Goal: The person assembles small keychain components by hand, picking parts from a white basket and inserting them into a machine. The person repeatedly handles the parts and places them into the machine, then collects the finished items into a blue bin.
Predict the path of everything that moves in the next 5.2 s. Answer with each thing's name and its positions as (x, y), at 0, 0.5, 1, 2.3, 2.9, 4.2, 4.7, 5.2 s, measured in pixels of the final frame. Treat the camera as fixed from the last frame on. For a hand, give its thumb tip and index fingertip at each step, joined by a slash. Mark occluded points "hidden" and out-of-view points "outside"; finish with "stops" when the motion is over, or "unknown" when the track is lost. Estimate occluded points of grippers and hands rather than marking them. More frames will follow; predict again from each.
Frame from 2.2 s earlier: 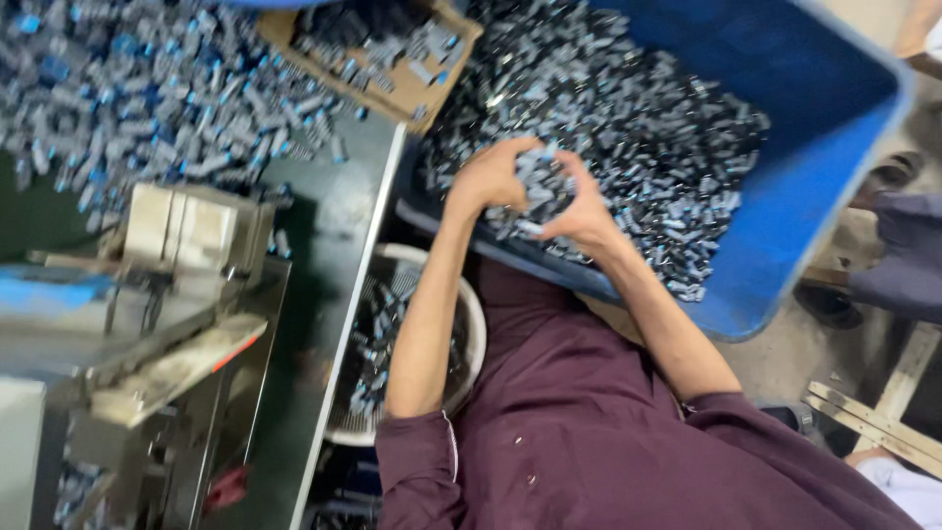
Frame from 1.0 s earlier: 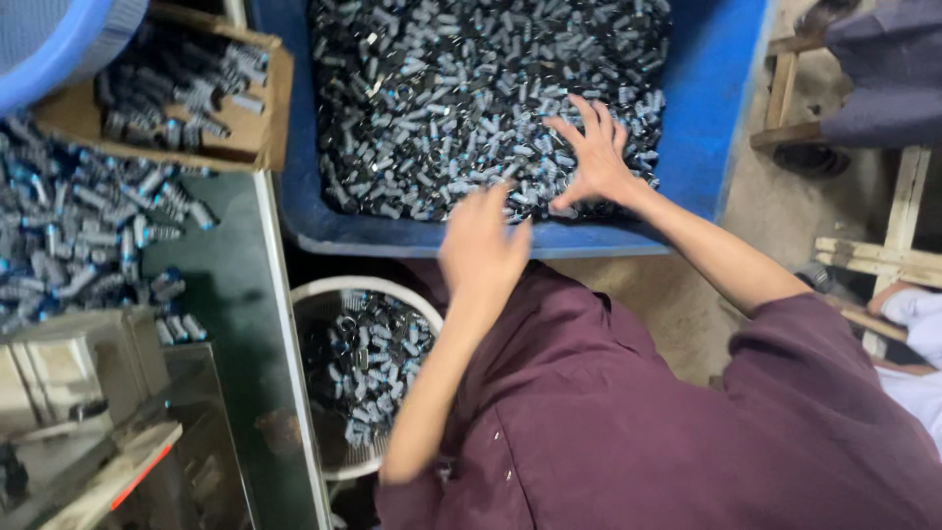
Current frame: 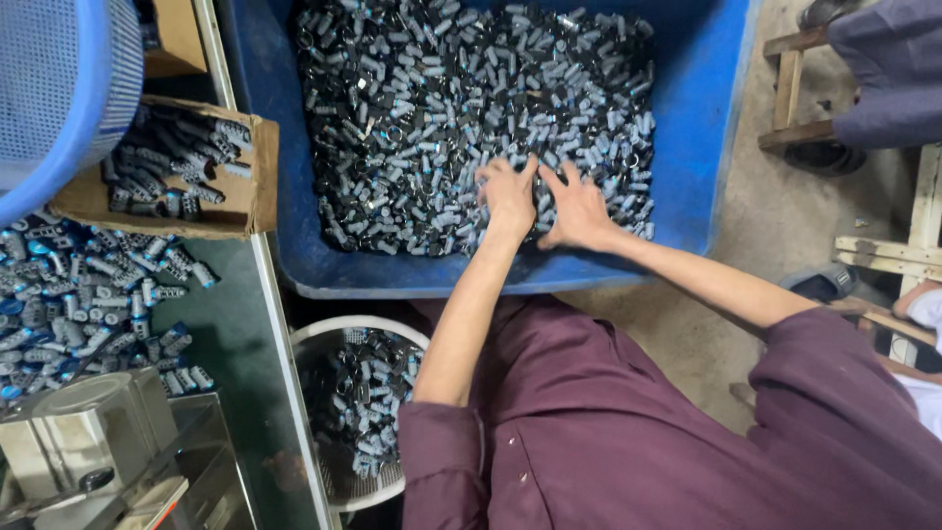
handful of grey-blue keychain parts: (542, 203) (537, 209) (533, 209) (380, 440) hidden hidden hidden hidden
small grey-blue keychain part: hidden hidden hidden hidden hidden (388, 413) (164, 506) hidden
small grey-blue keychain part: hidden hidden hidden hidden hidden hidden (401, 529) outside
left hand: (526, 193)/(531, 157) (517, 206)/(524, 177) (515, 245)/(517, 182) (414, 443)/(339, 449) (411, 462)/(361, 451) (376, 519)/(365, 528) (389, 519)/(382, 523) outside
right hand: (543, 248)/(542, 167) (536, 245)/(537, 171) (531, 240)/(533, 182) (416, 411)/(352, 432) (382, 387)/(354, 398) (390, 417)/(376, 412) (156, 485)/(155, 505) outside

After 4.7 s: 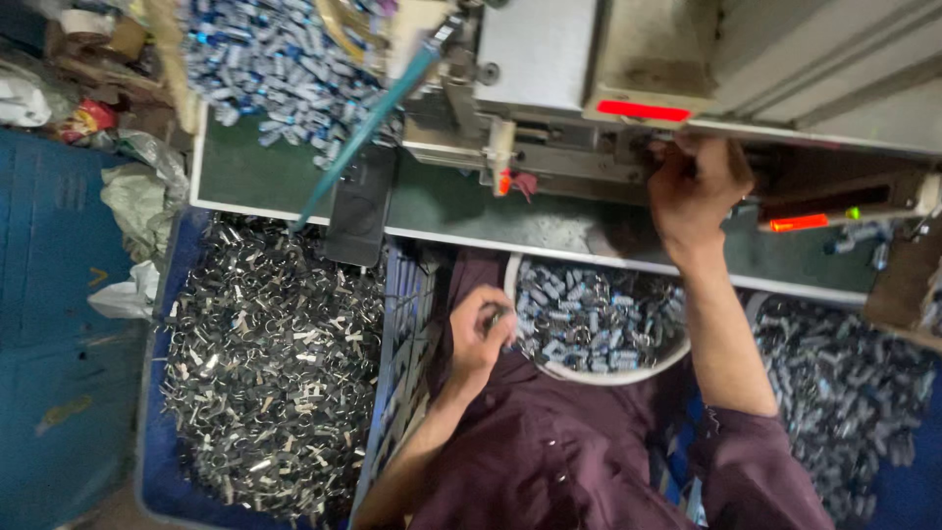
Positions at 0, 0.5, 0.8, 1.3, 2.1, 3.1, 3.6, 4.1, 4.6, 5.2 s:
small grey-blue keychain part: (500, 327) (470, 361) (511, 351) (528, 329) hidden hidden hidden hidden hidden hidden
left hand: (513, 316)/(513, 309) (477, 363)/(469, 356) (502, 362)/(495, 353) (522, 357)/(507, 351) (452, 361)/(446, 359) (427, 368)/(437, 371) (458, 371)/(457, 381) (452, 352)/(449, 340) (429, 379)/(427, 385) (333, 272)/(296, 248)
right hand: (683, 149)/(679, 151) (651, 210)/(634, 192) (526, 324)/(517, 316) (532, 324)/(540, 307) (614, 243)/(635, 231) (673, 203)/(685, 202) (537, 314)/(549, 301) (547, 304)/(555, 293) (559, 339)/(565, 308) (572, 356)/(559, 314)

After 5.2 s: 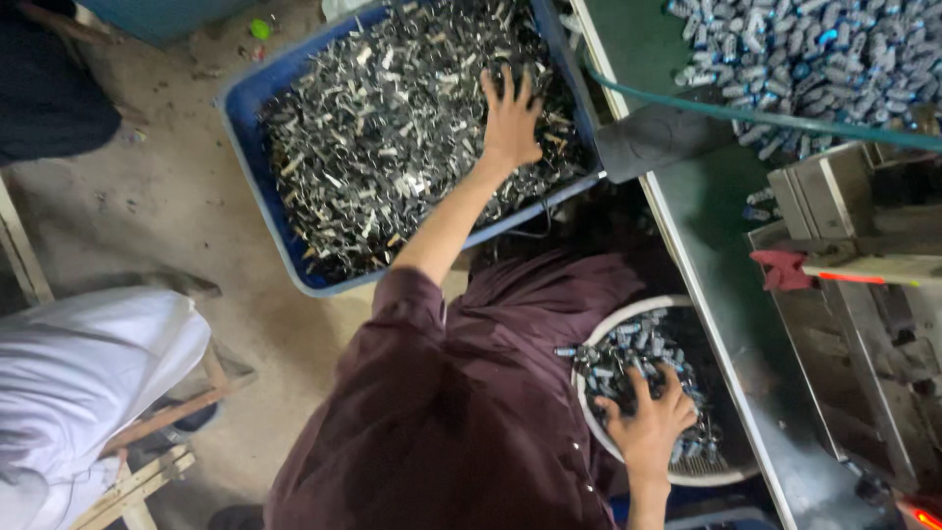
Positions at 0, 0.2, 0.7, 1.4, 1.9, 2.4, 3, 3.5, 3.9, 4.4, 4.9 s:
small grey-blue keychain part: hidden hidden hidden hidden hidden hidden (640, 413) (677, 414) (674, 390) (694, 396) (888, 366)
black strap with metal ring: hidden hidden hidden hidden hidden hidden hidden (669, 395) (658, 365) (654, 357) (637, 345)
left hand: (535, 145)/(538, 97) (496, 178)/(486, 144) (402, 231)/(389, 202) (518, 266)/(519, 257) (651, 400)/(673, 389) (655, 387)/(668, 387) (643, 410)/(664, 407) (670, 406)/(682, 404) (661, 377)/(670, 371) (657, 363)/(663, 361) (644, 339)/(654, 338)
right hand: (597, 400)/(629, 370) (600, 398)/(627, 369) (630, 408)/(643, 401) (634, 407)/(648, 406) (668, 418)/(684, 419) (628, 413)/(650, 418) (645, 422)/(666, 416) (677, 431)/(687, 422) (673, 396)/(688, 392) (695, 404)/(709, 409) (884, 373)/(915, 366)

